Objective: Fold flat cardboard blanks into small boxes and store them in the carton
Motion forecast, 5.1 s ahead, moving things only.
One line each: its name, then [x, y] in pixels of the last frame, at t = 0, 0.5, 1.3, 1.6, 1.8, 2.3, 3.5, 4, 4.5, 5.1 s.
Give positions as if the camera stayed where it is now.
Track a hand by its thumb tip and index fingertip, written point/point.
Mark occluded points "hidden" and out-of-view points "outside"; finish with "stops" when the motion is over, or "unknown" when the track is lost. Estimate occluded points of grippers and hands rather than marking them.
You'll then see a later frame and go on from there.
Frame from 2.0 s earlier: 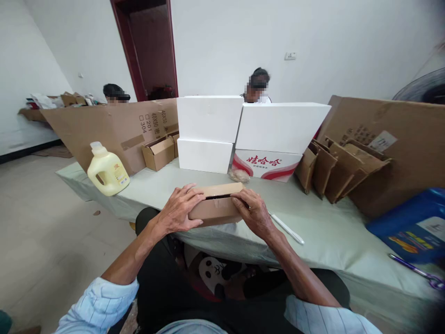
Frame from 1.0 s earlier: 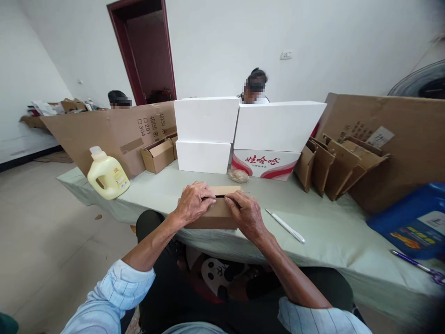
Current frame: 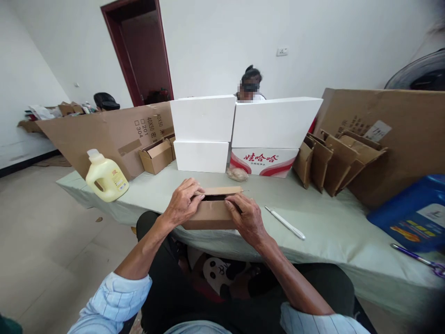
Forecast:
small brown cardboard box: [213, 210] [212, 217] [213, 225] [213, 225] [213, 227] [213, 228] [219, 238] [229, 230] [226, 231] [221, 227]
left hand: [202, 193]/[205, 196] [210, 209]/[211, 211] [215, 212]/[217, 220] [214, 211]/[211, 218] [214, 212]/[211, 217] [213, 204]/[208, 210] [227, 162]/[227, 165] [239, 169]/[241, 172] [236, 176]/[240, 174] [189, 231]/[204, 234]
right hand: [228, 200]/[224, 204] [227, 213]/[225, 217] [229, 210]/[231, 226] [230, 209]/[232, 228] [230, 212]/[231, 229] [229, 215]/[231, 233] [239, 238]/[236, 249] [246, 247]/[241, 244] [246, 236]/[244, 244] [242, 209]/[242, 227]

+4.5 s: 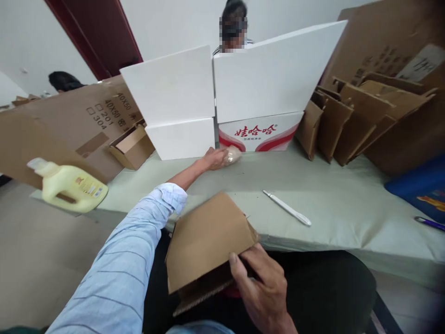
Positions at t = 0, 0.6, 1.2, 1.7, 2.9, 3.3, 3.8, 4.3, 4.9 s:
small brown cardboard box: [209, 249] [199, 247] [190, 219] [189, 215] [223, 207] outside outside [414, 121] [377, 115]
left hand: [224, 160]/[229, 156] [158, 259]/[178, 260] [164, 236]/[180, 214] [159, 231]/[160, 195] [176, 185]/[155, 164] [187, 207]/[185, 204] [186, 212]/[185, 210] stops
right hand: [234, 253]/[232, 264] [224, 223]/[228, 241] [217, 241]/[210, 228] [220, 207]/[222, 192] [263, 245]/[273, 253] outside outside [426, 165]/[414, 172] [393, 143]/[385, 149]

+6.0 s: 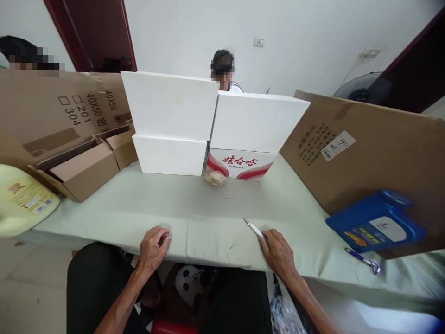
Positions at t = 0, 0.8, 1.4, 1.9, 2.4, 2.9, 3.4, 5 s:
left hand: [168, 234]/[169, 236] [168, 234]/[170, 237] [166, 233]/[169, 237] [164, 235]/[164, 239] [164, 236]/[167, 239] [166, 235]/[168, 240] [168, 235]/[170, 238] [112, 210]/[105, 199]
right hand: [259, 236]/[259, 236] [235, 269]/[232, 278] [250, 227]/[251, 219] [250, 256]/[246, 255] outside [258, 325]/outside [241, 224]/[238, 216] unknown

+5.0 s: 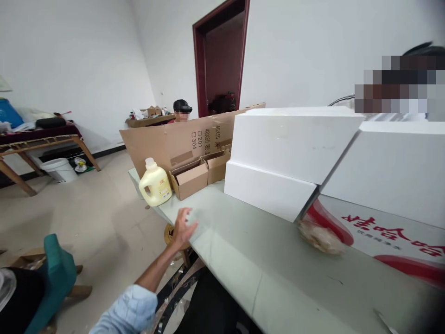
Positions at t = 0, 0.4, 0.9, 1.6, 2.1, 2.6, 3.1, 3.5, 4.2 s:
small brown cardboard box with torn tape strip: [190, 179] [190, 181] [191, 187] [242, 260] [253, 273] [259, 279] [272, 292] [270, 326] [271, 271]
left hand: [194, 221]/[193, 210] [183, 186]/[176, 175] [183, 191]/[174, 191] [210, 265]/[212, 247] [213, 280]/[224, 254] [217, 286]/[228, 253] [209, 276]/[212, 228] [227, 301]/[241, 252] [239, 286]/[230, 223]

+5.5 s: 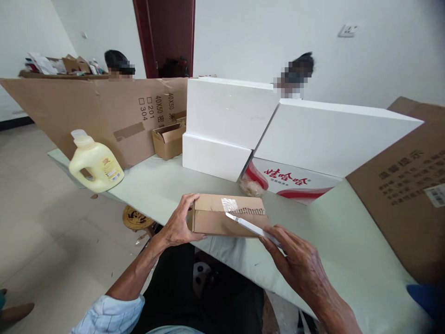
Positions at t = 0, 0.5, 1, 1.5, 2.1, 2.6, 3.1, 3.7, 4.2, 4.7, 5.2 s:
white utility knife: [253, 228] [247, 224] [249, 222] [249, 223] [248, 222] [250, 221] [282, 229] [309, 265] stops
left hand: [204, 235]/[200, 195] [203, 235]/[200, 194] [202, 235]/[200, 195] [200, 236]/[199, 195] [201, 236]/[201, 196] [200, 235]/[201, 196] [200, 239]/[197, 194] [201, 219]/[206, 206] [207, 226]/[215, 215] [216, 233]/[226, 205] [209, 202]/[213, 201]
right hand: [265, 236]/[261, 233] [261, 231]/[256, 232] [263, 228]/[256, 228] [261, 228]/[258, 231] [261, 228]/[257, 232] [262, 223]/[267, 234] [289, 237]/[289, 240] [246, 233]/[249, 218] [235, 232]/[236, 220] [236, 229]/[235, 228] [238, 221]/[237, 221]

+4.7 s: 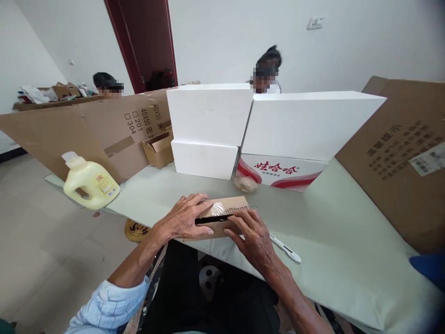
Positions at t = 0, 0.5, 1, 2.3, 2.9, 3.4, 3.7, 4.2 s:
left hand: [211, 231]/[217, 203] [199, 203]/[204, 201] [196, 197]/[205, 198] [210, 209]/[211, 207] [199, 198]/[206, 203] [186, 209]/[197, 208] [181, 217]/[191, 205] [189, 219]/[178, 202]
right hand: [228, 225]/[227, 224] [229, 217]/[228, 217] [227, 215]/[223, 212] [220, 208]/[226, 221] [223, 216]/[227, 225] [225, 229]/[230, 226] [235, 224]/[238, 211] [248, 225]/[258, 213]

